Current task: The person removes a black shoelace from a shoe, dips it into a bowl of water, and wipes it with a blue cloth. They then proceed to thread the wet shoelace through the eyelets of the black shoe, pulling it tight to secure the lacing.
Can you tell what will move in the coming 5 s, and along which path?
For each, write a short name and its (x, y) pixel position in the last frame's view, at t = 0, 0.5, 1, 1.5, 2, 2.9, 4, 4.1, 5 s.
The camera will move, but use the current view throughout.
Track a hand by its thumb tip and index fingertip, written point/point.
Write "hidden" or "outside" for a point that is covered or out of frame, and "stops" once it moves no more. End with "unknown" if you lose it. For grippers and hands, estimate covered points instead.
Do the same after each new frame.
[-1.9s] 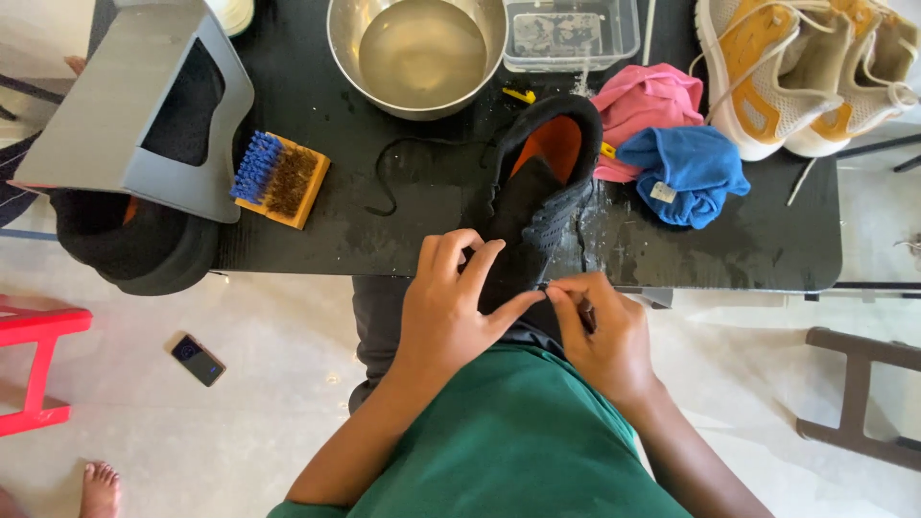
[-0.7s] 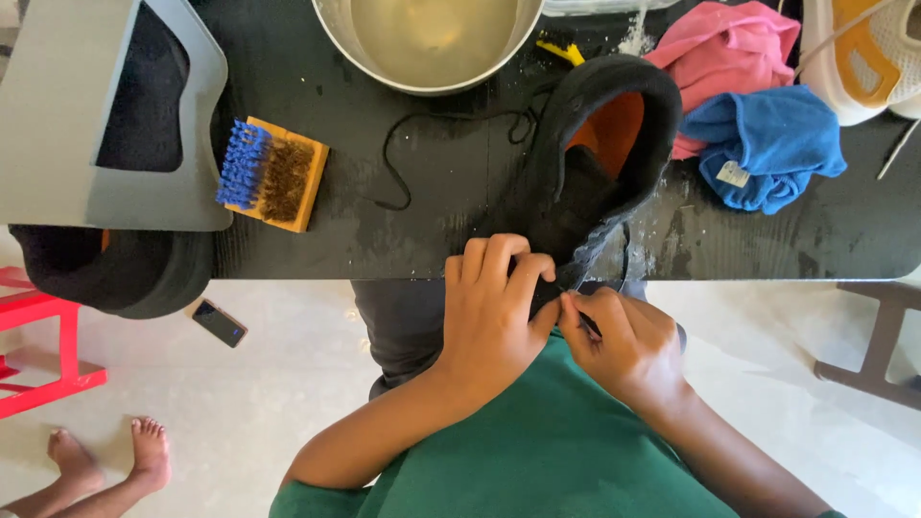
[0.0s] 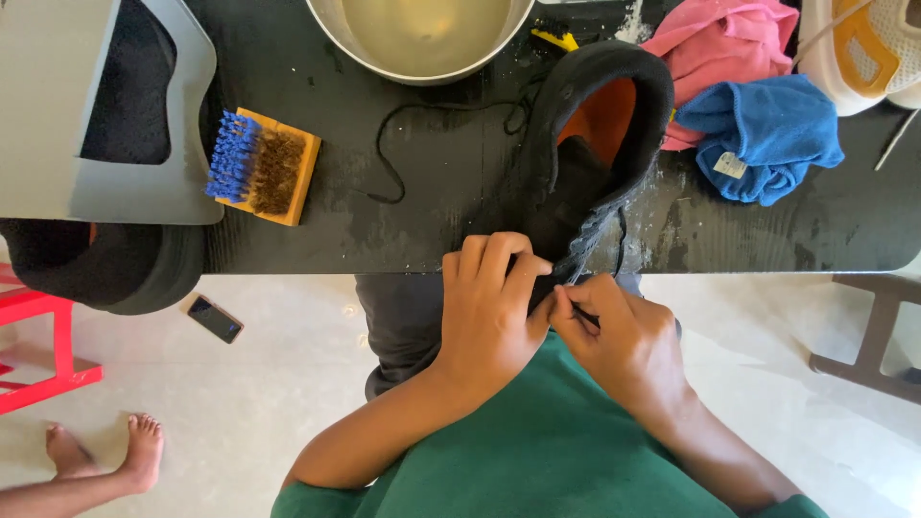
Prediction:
black shoelace: (567, 296) (557, 280) (560, 276) (557, 268) (553, 272) (551, 259) (560, 265) (554, 264) (520, 208)
left hand: (550, 284)/(542, 280) (550, 266)/(548, 274) (558, 292)/(538, 268) (564, 290)/(527, 263) (564, 287)/(529, 267) (512, 240)/(527, 255) (519, 242)/(538, 257) (517, 246)/(526, 265) (524, 219)/(523, 227)
right hand: (568, 291)/(576, 304) (558, 280)/(563, 286) (564, 273)/(570, 269) (565, 260)/(559, 258) (558, 260)/(566, 260) (572, 257)/(564, 268) (559, 276)/(565, 264) stops

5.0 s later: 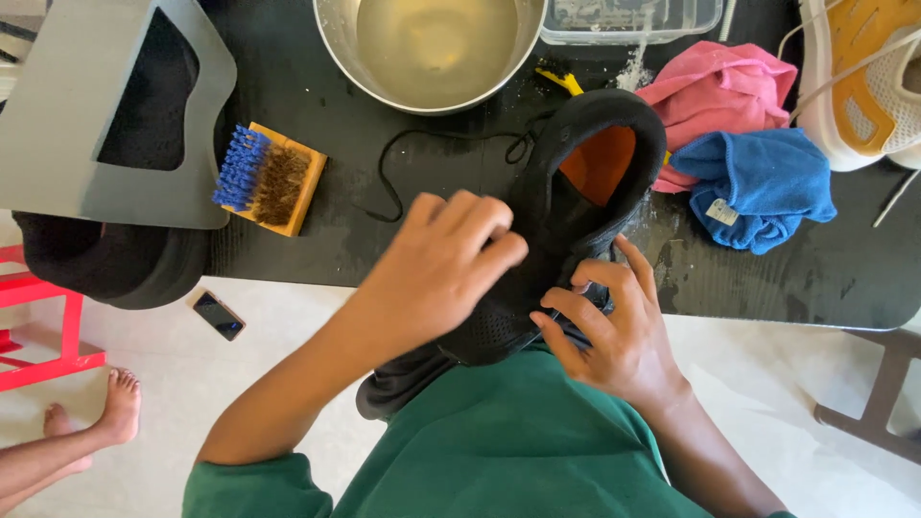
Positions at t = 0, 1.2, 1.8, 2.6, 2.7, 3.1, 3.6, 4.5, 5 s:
black sneaker with orange insole: (558, 227) (537, 226) (554, 227) (537, 217) (536, 217) stops
black shoelace: (504, 237) (580, 241) (568, 249) (504, 268) (504, 267) (500, 268) (487, 261) (501, 278) (497, 277)
left hand: (507, 248)/(506, 255) (492, 266)/(489, 244) (524, 236)/(488, 233) (473, 265)/(475, 249) (467, 268)/(473, 248) (484, 282)/(473, 259) (471, 269)/(480, 265) (472, 287)/(475, 254) (471, 274)/(474, 264)
right hand: (543, 309)/(550, 298) (586, 249)/(566, 256) (575, 254)/(557, 255) (507, 265)/(503, 273) (508, 261)/(502, 270) (505, 261)/(497, 266) (504, 254)/(495, 257) (513, 270)/(507, 282) (510, 271)/(512, 283)

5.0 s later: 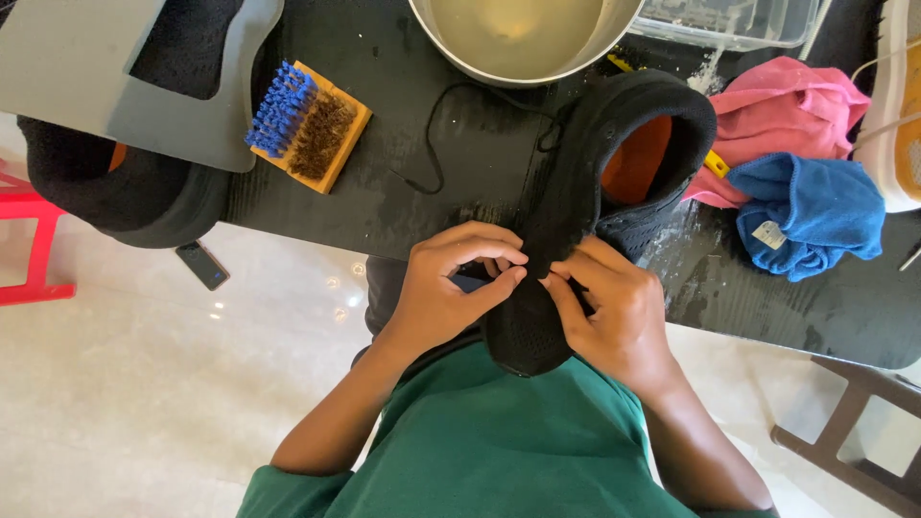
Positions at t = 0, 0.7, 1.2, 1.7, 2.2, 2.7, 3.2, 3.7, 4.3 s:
black sneaker with orange insole: (590, 213) (589, 213) (585, 214) (580, 219) (581, 217) (580, 213) (580, 224) (585, 235) (579, 233)
black shoelace: (544, 273) (544, 279) (541, 279) (539, 282) (536, 281) (537, 283) (533, 294) (574, 305) (553, 289)
left hand: (520, 268)/(527, 257) (521, 272)/(525, 266) (516, 276)/(523, 270) (516, 273)/(526, 270) (513, 271)/(521, 271) (508, 268)/(526, 272) (514, 283)/(519, 285) (495, 271)/(505, 284) (466, 264)/(463, 293)
right hand: (555, 269)/(556, 281) (551, 274)/(554, 282) (550, 275)/(554, 278) (545, 277)/(558, 295) (549, 286)/(561, 280) (547, 291)/(544, 286) (560, 299)/(542, 287) (605, 323)/(612, 333) (676, 156)/(675, 135)

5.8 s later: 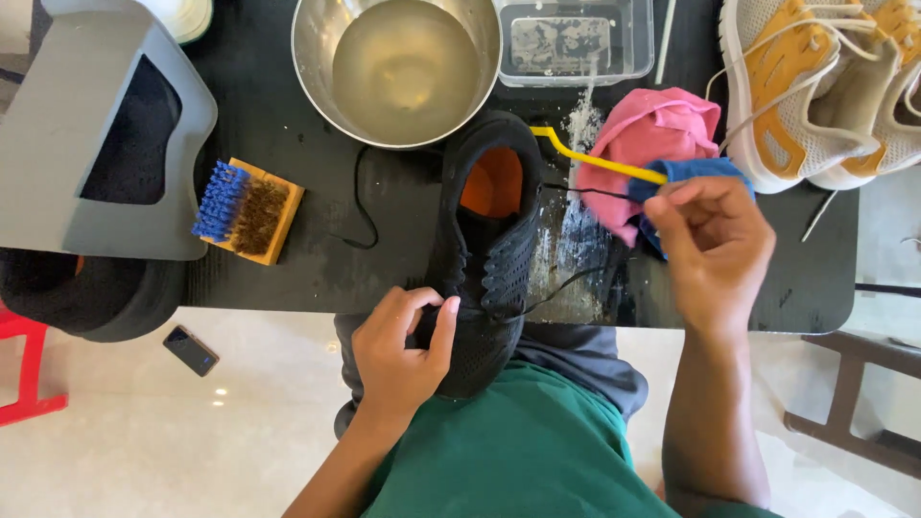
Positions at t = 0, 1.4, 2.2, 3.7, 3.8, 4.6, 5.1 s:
black sneaker with orange insole: (482, 256) (455, 259) (469, 253) (439, 266) (460, 267) stops
black shoelace: (568, 282) (567, 317) (544, 275) (498, 310) (508, 304) (373, 325) (429, 320)
left hand: (451, 300)/(444, 308) (308, 297)/(321, 333) (419, 312)/(406, 339) (329, 301)/(351, 316) (374, 316)/(392, 335) (248, 326)/(266, 333) (416, 321)/(414, 296)
right hand: (654, 197)/(673, 201) (735, 298)/(746, 311) (491, 323)/(497, 335) (500, 314)/(521, 343) (505, 307)/(522, 304) (446, 340)/(465, 306) (451, 338)/(459, 302)

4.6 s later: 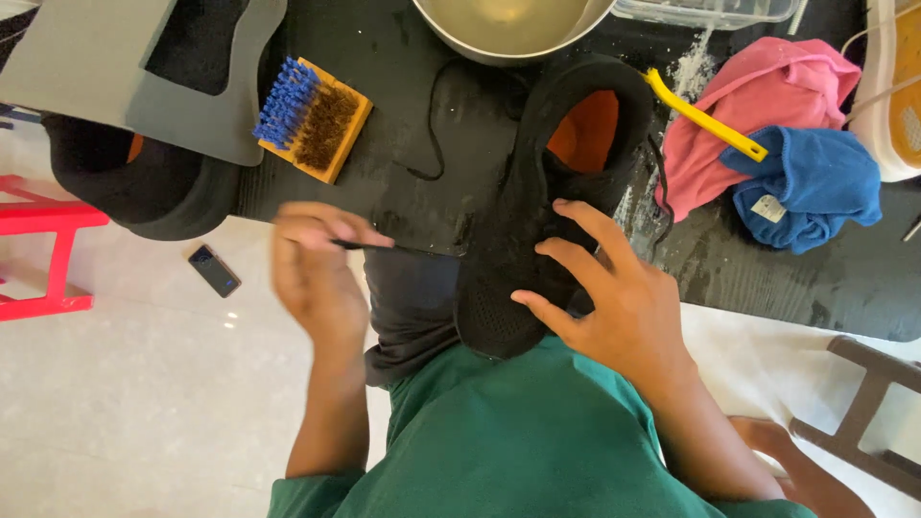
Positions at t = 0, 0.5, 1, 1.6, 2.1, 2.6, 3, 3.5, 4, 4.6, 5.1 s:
black sneaker with orange insole: (547, 209) (547, 206) (548, 201) (549, 189) (543, 220) (511, 246) (498, 268) (487, 265) (508, 244) (498, 229) (490, 230)
black shoelace: (446, 256) (504, 260) (492, 252) (604, 270) (644, 308) (650, 297) (571, 282) (560, 238) (675, 242) (598, 217) (699, 166)
left hand: (317, 236)/(331, 248) (489, 259)/(491, 232) (461, 236)/(457, 246) (417, 223)/(426, 229) (404, 255)/(412, 257) (393, 275)/(411, 277) (361, 304)/(370, 310) (342, 353)/(348, 355) (489, 379)/(464, 362) (571, 362)/(525, 346) (536, 324)/(507, 332)
right hand: (515, 286)/(542, 251) (519, 284)/(535, 246) (532, 279)/(539, 244) (639, 276)/(636, 278) (779, 330)/(755, 323) (737, 346)/(747, 338) (602, 225)/(596, 221) (631, 201)/(619, 204) outside (601, 208)/(603, 166) (816, 136)/(809, 146)

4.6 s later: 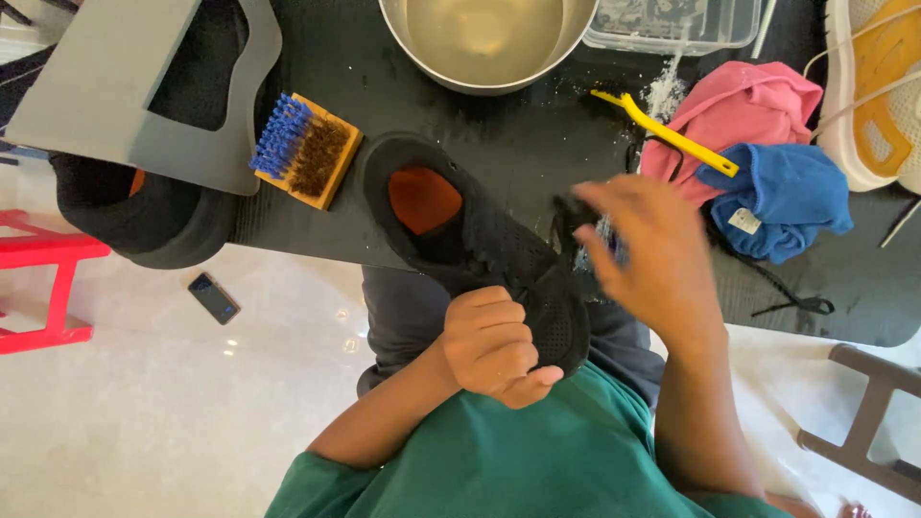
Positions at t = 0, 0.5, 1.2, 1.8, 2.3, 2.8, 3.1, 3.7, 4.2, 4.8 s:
black sneaker with orange insole: (482, 252) (476, 253) (480, 262) (498, 239) (499, 207) (490, 164) (484, 153) (487, 156) (482, 156) (490, 153)
black shoelace: (568, 237) (658, 188) (574, 208) (574, 208) (574, 208) (574, 208) (554, 147) (583, 158) (588, 163) (596, 187)
left hand: (554, 376)/(513, 362) (523, 341)/(496, 350) (487, 337)/(450, 294) (513, 299)/(470, 273) (506, 263)/(466, 235) (490, 226)/(463, 241) (476, 231)/(459, 273) (403, 274)/(391, 273) (485, 256)/(465, 293) (383, 257)/(356, 236)
right hand: (581, 228)/(580, 189) (774, 155)/(769, 164) (534, 330)/(529, 268) (546, 304)/(547, 260) (552, 271)/(549, 233) (549, 234)/(556, 205) (479, 256)/(490, 234) (491, 248)/(499, 226) (494, 247)/(501, 228) (497, 242)/(503, 228)

